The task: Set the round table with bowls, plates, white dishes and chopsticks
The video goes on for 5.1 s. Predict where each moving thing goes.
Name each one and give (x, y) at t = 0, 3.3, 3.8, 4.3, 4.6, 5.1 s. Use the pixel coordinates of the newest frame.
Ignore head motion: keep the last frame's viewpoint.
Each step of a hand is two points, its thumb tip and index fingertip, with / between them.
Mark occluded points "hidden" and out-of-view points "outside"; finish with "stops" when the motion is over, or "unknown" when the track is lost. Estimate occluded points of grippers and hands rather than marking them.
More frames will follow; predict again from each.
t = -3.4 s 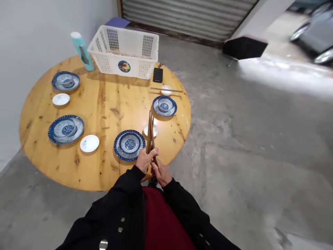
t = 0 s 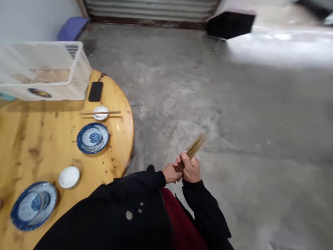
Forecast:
bundle of wooden chopsticks: (190, 153) (104, 119) (115, 126) (106, 106) (115, 75) (116, 70)
right hand: (182, 152)/(180, 160) (96, 129)/(104, 130) (102, 133)/(112, 132) (97, 111)/(108, 113) (107, 74)/(117, 80) (121, 67)/(121, 75)

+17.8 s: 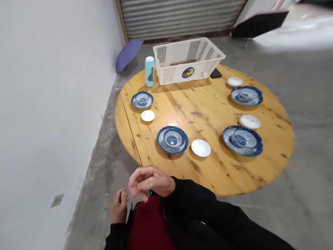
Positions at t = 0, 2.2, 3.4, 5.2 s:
blue patterned bowl: (142, 99) (176, 133) (172, 131) outside
right hand: (141, 189)/(131, 188) (184, 137)/(186, 139) (176, 137)/(174, 135) outside

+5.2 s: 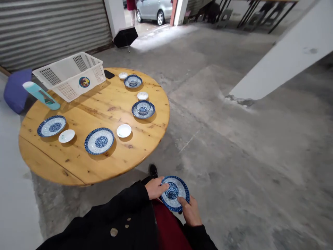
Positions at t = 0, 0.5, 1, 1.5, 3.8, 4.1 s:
blue patterned bowl: (173, 192) (180, 138) (161, 110) (146, 105) (152, 106) (158, 102)
left hand: (169, 185)/(168, 187) (174, 133)/(174, 137) (154, 112)/(155, 114) (143, 108)/(144, 110) (148, 107)/(146, 109) (154, 103)/(152, 104)
right hand: (179, 196)/(176, 197) (183, 138)/(182, 141) (165, 106)/(163, 109) (149, 100)/(148, 103) (156, 103)/(151, 104) (162, 99)/(158, 101)

